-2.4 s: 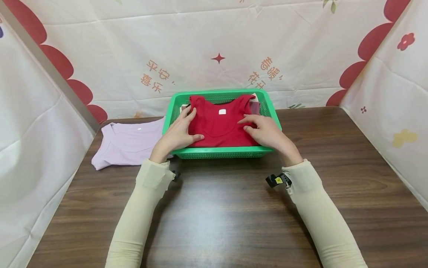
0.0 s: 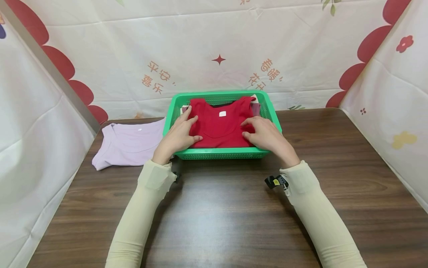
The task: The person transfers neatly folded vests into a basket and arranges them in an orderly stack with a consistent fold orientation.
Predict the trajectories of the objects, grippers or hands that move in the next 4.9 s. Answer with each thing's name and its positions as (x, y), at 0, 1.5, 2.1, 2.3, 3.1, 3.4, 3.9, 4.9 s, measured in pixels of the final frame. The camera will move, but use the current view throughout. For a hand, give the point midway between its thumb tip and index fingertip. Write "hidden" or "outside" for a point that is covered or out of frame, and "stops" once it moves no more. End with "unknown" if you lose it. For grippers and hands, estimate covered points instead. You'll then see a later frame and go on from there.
folded lilac vest: (131, 144) (131, 144) (131, 144) (131, 144) (131, 144) (131, 144) (131, 144) (130, 154)
left hand: (207, 127) (217, 148) (211, 131) (208, 128) (137, 124) (122, 130) (123, 141) (114, 147)
right hand: (249, 131) (247, 139) (239, 130) (228, 132) (155, 153) (144, 159) (156, 162) (163, 178)

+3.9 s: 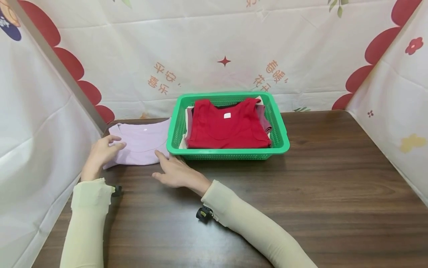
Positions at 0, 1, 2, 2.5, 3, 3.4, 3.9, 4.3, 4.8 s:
folded lilac vest: (137, 144) (136, 153) (135, 159) (135, 161) (134, 164) (134, 165) (132, 164) (130, 160) (136, 146)
left hand: (129, 140) (120, 146) (119, 150) (117, 153) (121, 157) (120, 154) (116, 151) (115, 146) (118, 134)
right hand: (161, 162) (167, 178) (165, 157) (165, 159) (166, 161) (168, 160) (160, 159) (157, 154) (166, 139)

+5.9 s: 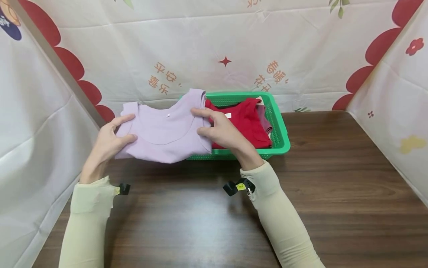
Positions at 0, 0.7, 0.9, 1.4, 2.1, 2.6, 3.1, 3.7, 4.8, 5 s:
folded lilac vest: (165, 132) (190, 127) (199, 125) (221, 120) (232, 114) (232, 114) (230, 114) (228, 116) stops
left hand: (141, 125) (161, 119) (170, 118) (193, 114) (205, 108) (205, 110) (204, 111) stops
right hand: (201, 122) (230, 117) (239, 117) (263, 113) (274, 107) (272, 108) (270, 108) (267, 110) stops

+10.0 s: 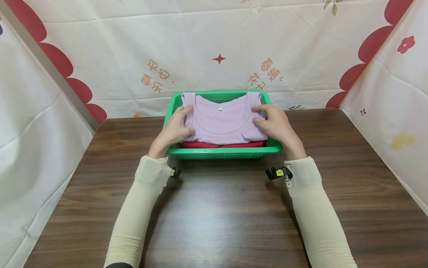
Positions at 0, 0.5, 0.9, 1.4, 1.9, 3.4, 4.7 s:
right hand: (260, 114) (263, 114) (264, 115) (264, 116) (264, 118) (257, 125) unknown

